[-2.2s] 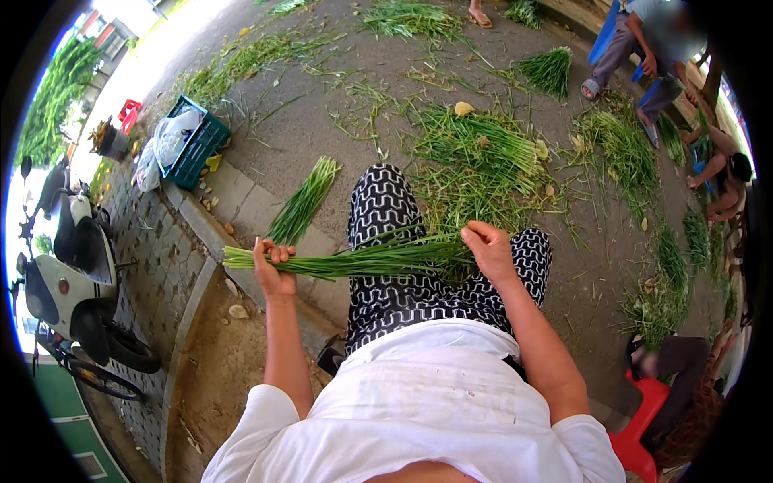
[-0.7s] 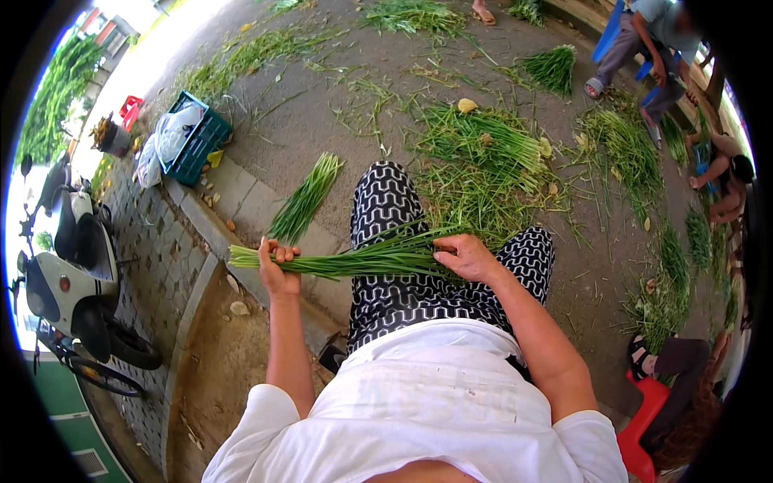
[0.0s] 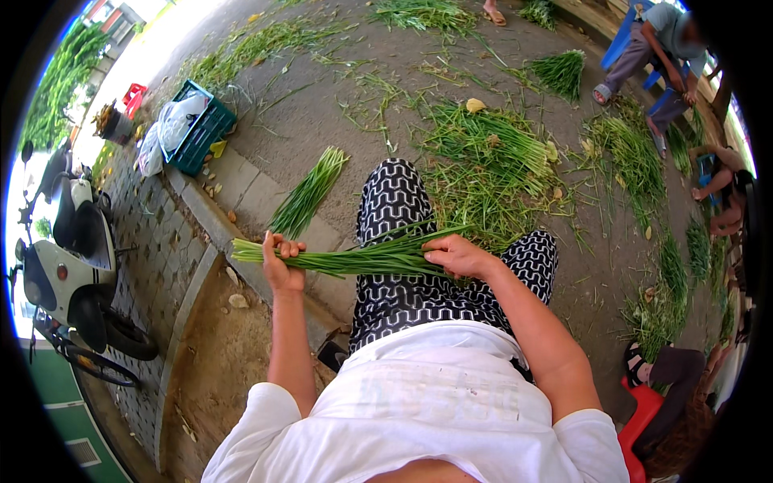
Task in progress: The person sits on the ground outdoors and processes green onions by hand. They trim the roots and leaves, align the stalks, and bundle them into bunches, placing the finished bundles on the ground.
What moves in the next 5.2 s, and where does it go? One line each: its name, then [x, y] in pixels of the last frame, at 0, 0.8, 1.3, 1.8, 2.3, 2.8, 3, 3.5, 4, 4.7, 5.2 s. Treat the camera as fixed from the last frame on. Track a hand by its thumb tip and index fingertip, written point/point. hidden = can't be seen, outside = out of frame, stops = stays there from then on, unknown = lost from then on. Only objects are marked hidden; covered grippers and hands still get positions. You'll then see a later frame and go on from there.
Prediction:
trimmed bunch of green onions: [348, 260] [346, 257] [347, 258] [347, 259] [346, 259] [344, 259] [344, 259] [346, 261] [352, 254] [327, 237] [244, 202]
left hand: [267, 233]/[277, 240] [270, 231]/[281, 239] [274, 231]/[285, 238] [266, 235]/[277, 241] [267, 233]/[278, 239] [268, 233]/[279, 240] [269, 233]/[280, 239] [271, 232]/[282, 238] [284, 227]/[294, 235] [255, 207]/[268, 213] [172, 233]/[180, 227]
right hand: [428, 257]/[421, 252] [406, 252]/[416, 262] [413, 239]/[418, 246] [501, 211]/[506, 225] [437, 261]/[438, 258] [430, 259]/[432, 255] [431, 256]/[434, 252] [380, 277]/[380, 274] [328, 289]/[338, 301] [409, 260]/[423, 263] [492, 237]/[497, 223]

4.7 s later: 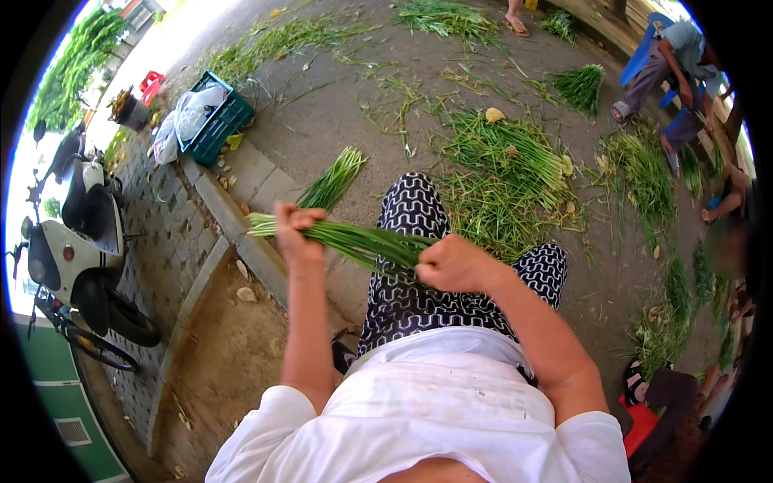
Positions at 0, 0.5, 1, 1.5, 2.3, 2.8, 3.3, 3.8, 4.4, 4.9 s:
trimmed bunch of green onions: [348, 239] [263, 197] [268, 187] [292, 168] [291, 194] [317, 186] [333, 179] stops
left hand: [273, 203]/[286, 211] [185, 223]/[195, 218] [192, 200]/[203, 197] [201, 147]/[216, 149] [307, 173]/[299, 177] [336, 173]/[328, 173] [356, 173]/[344, 158] [350, 159]/[341, 142] [483, 126]/[489, 105] [545, 160]/[552, 146]
right hand: [426, 267]/[439, 271] [506, 249]/[512, 235] [511, 259]/[513, 247] [505, 240]/[507, 228] [513, 265]/[515, 263] [516, 267]/[520, 266] [509, 247]/[513, 247] [525, 202]/[525, 198] [521, 193]/[520, 195] [553, 178]/[551, 178]

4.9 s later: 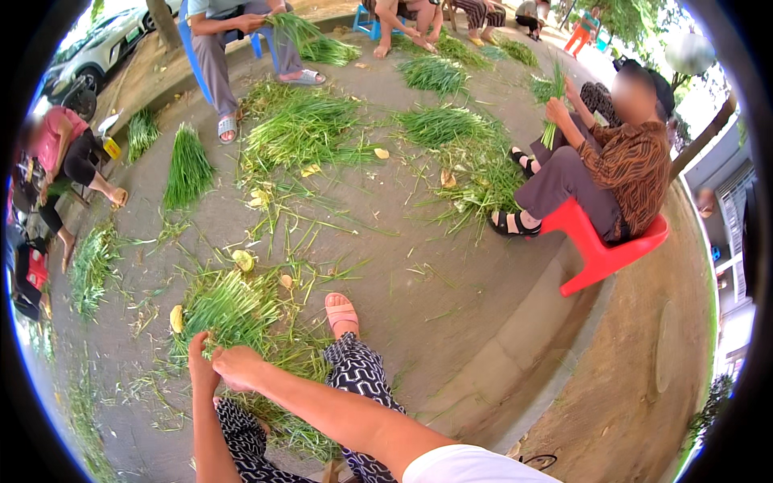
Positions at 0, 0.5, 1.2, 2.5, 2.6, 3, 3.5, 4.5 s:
left hand: [217, 350]/[203, 332] [189, 332]/[182, 319] [235, 364]/[223, 342] [276, 406]/[267, 390] [276, 404]/[267, 388] [277, 398]/[269, 385] [281, 399]/[273, 383] [280, 398]/[274, 391]
right hand: [233, 371]/[233, 371] [254, 393]/[254, 388] [241, 399]/[236, 393] [267, 328]/[256, 324] [269, 332]/[259, 328] [276, 335]/[265, 326] [280, 331]/[271, 317] [283, 336]/[276, 323]

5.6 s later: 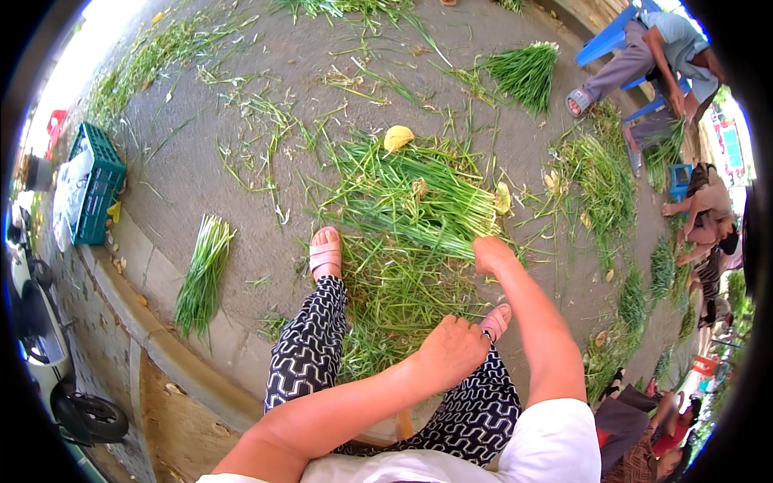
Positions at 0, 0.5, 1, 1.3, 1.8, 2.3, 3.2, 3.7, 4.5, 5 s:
leafy bunch of green onions: [417, 232] [473, 237] [537, 203] [453, 253] [360, 192] [356, 202] [365, 208] [338, 189] [382, 191] [375, 196]
left hand: [467, 353]/[471, 345] [483, 358]/[486, 351] [514, 375]/[524, 297] [504, 335]/[507, 315] [433, 194]/[435, 184] [408, 196]/[414, 193] [406, 192]/[412, 194] [375, 176]/[380, 176] [470, 239]/[467, 222] [449, 219]/[450, 210]
right hand: [485, 262]/[483, 257] [571, 285]/[567, 269] [506, 359]/[507, 317] [448, 350]/[444, 303] [478, 295]/[469, 300] [510, 292]/[513, 279] [481, 295]/[505, 270] [488, 304]/[490, 299] [483, 293]/[480, 272] [510, 283]/[497, 275]

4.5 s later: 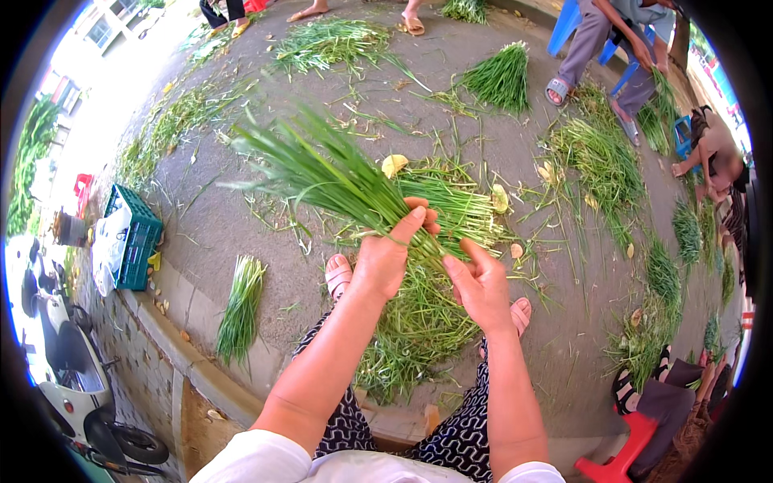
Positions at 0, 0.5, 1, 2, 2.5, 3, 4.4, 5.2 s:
leafy bunch of green onions: [356, 197] [354, 203] [340, 197] [353, 202] [371, 207] [390, 209] [373, 207] [379, 208]
left hand: [419, 213]/[420, 203] [400, 202]/[403, 197] [373, 192]/[376, 184] [383, 195]/[388, 185] [401, 206]/[410, 193] [437, 226]/[442, 213] [407, 209]/[409, 193] [422, 219]/[424, 201]
right hand: [449, 260]/[452, 248] [476, 249]/[467, 247] [476, 288]/[479, 275] [498, 261]/[493, 260] [480, 271]/[480, 265] [463, 269]/[446, 268] [485, 258]/[479, 264] [484, 256]/[476, 246]

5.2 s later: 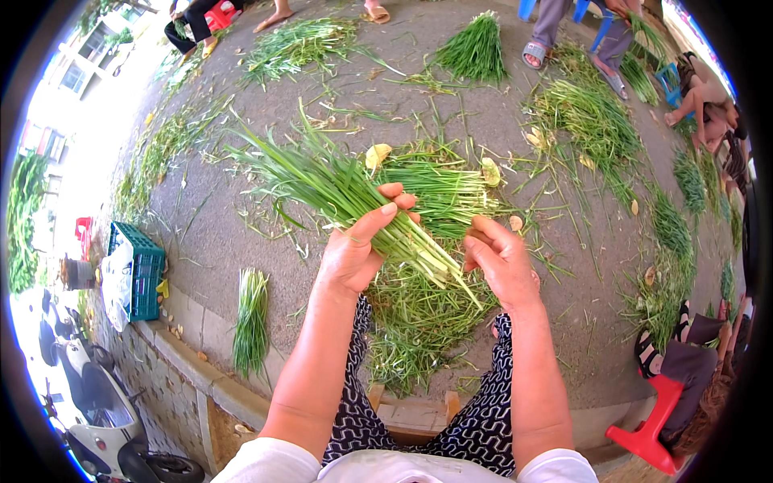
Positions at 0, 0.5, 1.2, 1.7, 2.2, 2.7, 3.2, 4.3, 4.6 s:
leafy bunch of green onions: [348, 203] [359, 203] [324, 202] [315, 204] [341, 200] [320, 204] [278, 207] [381, 203] [377, 202]
single green onion stalk: hidden hidden hidden hidden [381, 209] [405, 212] [485, 193] [444, 207] [488, 201]
left hand: [392, 207]/[395, 187] [406, 215]/[410, 196] [356, 193]/[357, 178] [344, 189]/[344, 176] [389, 202]/[391, 186] [343, 189]/[343, 175] [291, 186]/[289, 174] [433, 232]/[430, 216] [424, 223]/[424, 210]
right hand: [469, 235]/[461, 226] [452, 247]/[441, 240] [494, 232]/[491, 219] [492, 240]/[496, 245] [450, 263]/[453, 272] [491, 244]/[495, 247] [559, 213]/[548, 222] [474, 232]/[465, 247] [509, 219]/[494, 221]

